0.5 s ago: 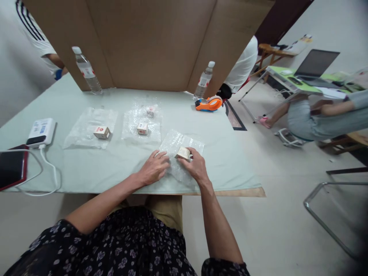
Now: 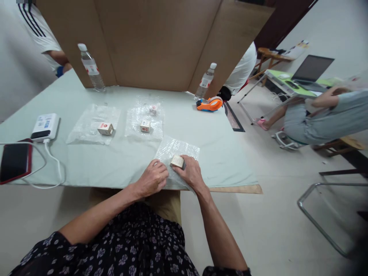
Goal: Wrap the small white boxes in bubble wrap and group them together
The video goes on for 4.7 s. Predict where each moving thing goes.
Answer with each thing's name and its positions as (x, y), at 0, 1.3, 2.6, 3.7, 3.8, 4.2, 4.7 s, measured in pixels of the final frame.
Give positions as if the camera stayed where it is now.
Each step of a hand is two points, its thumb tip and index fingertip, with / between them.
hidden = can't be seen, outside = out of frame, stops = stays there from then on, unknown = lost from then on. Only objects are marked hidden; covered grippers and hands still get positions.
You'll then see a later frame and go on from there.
clear bubble wrap sheet: (177, 159) (185, 156) (184, 155) (185, 158) (185, 158) (180, 156) (179, 155)
left hand: (165, 178)/(166, 179) (175, 160)/(174, 161) (171, 157)/(169, 158) (176, 167)/(176, 166) stops
right hand: (174, 166)/(177, 158) (193, 164)/(189, 161) (176, 165)/(174, 162) (188, 166)/(196, 159) (186, 166)/(193, 160) (184, 161)/(185, 159) (186, 165)/(179, 159)

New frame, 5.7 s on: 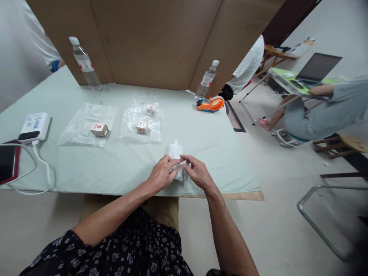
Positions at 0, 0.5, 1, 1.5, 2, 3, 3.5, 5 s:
small white box: (178, 170) (178, 172) (177, 172) (176, 174) (176, 174) (168, 173) stops
clear bubble wrap sheet: (176, 159) (177, 161) (176, 163) (177, 170) (176, 174) (168, 173) stops
left hand: (175, 170)/(181, 162) (174, 170)/(180, 165) (174, 170)/(180, 165) (173, 169)/(173, 160) (169, 170)/(174, 165) (171, 177)/(169, 163) (166, 179)/(169, 166) (165, 175)/(169, 165)
right hand: (184, 164)/(181, 157) (175, 154)/(178, 154) (177, 153)/(180, 157) (179, 162)/(175, 161) (175, 179)/(173, 164) (169, 182)/(174, 163) (169, 178)/(170, 167) (171, 180)/(166, 172)

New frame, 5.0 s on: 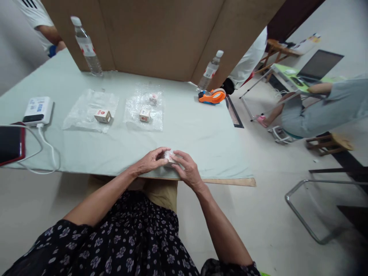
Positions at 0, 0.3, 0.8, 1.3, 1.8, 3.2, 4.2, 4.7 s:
small white box: (170, 156) (171, 157) (187, 145) (207, 120) (206, 121) (199, 119) stops
clear bubble wrap sheet: (170, 156) (171, 156) (185, 145) (206, 120) (205, 121) (198, 119) stops
small white box: (144, 116) (144, 116) (144, 116) (144, 116) (144, 116) (145, 143) (144, 145) (142, 149)
clear bubble wrap sheet: (143, 114) (143, 114) (143, 114) (143, 114) (143, 114) (144, 143) stops
left hand: (168, 160)/(171, 152) (170, 158)/(172, 150) (172, 154)/(169, 142) (165, 163)/(170, 158) (165, 162)/(169, 159) (135, 162)/(139, 161) (138, 150)/(139, 152) (136, 158)/(136, 159)
right hand: (173, 165)/(168, 158) (175, 155)/(172, 152) (184, 152)/(185, 141) (204, 125)/(206, 119) (204, 125)/(206, 119) (148, 149)/(147, 139) (147, 150)/(146, 141) (145, 155)/(146, 145)

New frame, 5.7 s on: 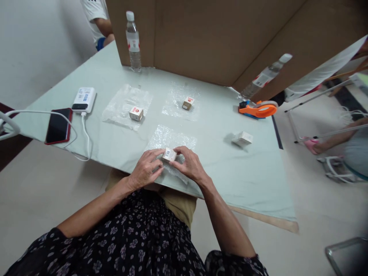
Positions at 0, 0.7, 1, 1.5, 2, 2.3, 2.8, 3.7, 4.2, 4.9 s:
small white box: (170, 156) (172, 154) (172, 158) (172, 160) (172, 161) (172, 161) (170, 161) (158, 159) (165, 159) (172, 161)
clear bubble wrap sheet: (171, 152) (174, 146) (176, 151) (178, 152) (176, 153) (175, 152) (175, 151) (171, 150) (177, 149) (181, 151)
left hand: (162, 166)/(162, 168) (167, 156)/(166, 157) (168, 155)/(165, 157) (167, 156)/(167, 157) (167, 157)/(168, 160) (167, 158)/(167, 160) (169, 157)/(167, 158) (150, 155)/(144, 149) (158, 154)/(156, 155) (166, 160)/(169, 163)
right hand: (171, 162)/(173, 152) (178, 157)/(179, 160) (178, 157)/(180, 160) (178, 160)/(181, 163) (193, 152)/(188, 157) (182, 161)/(180, 164) (176, 166)/(171, 161) (170, 162)/(165, 157) (169, 160)/(167, 158) (180, 165)/(175, 160)

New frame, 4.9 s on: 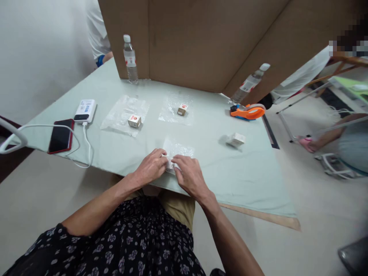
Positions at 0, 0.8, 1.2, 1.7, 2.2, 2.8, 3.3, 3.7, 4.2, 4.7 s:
left hand: (164, 164)/(167, 166) (166, 166)/(171, 164) (165, 166)/(173, 161) (168, 167)/(173, 168) (167, 166)/(174, 164) (167, 167)/(178, 151) (173, 161)/(173, 151) (172, 164)/(175, 161) stops
right hand: (178, 167)/(172, 163) (182, 163)/(194, 153) (181, 167)/(182, 167) (180, 160)/(183, 156) (179, 157)/(187, 149) (173, 168)/(173, 152) (176, 169)/(174, 151) (179, 166)/(174, 151) (176, 153)/(177, 153) (175, 150)/(180, 154)

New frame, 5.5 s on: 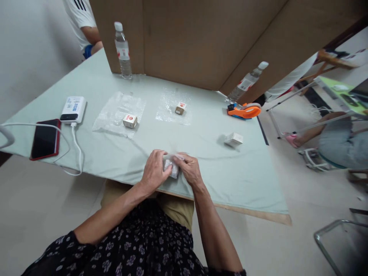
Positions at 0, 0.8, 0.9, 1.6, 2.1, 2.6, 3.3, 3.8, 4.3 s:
left hand: (168, 164)/(169, 153) (169, 168)/(170, 146) (168, 168)/(170, 147) (171, 164)/(170, 146) (172, 164)/(174, 145) (172, 162)/(172, 145) (169, 164)/(174, 147) (169, 163)/(172, 158) (168, 163)/(171, 157)
right hand: (173, 157)/(171, 158) (169, 168)/(169, 156) (170, 165)/(169, 156) (179, 162)/(176, 156) (177, 158)/(175, 152) (169, 168)/(175, 149) (176, 151)/(173, 151) (172, 163)/(167, 163) (174, 170)/(172, 157)

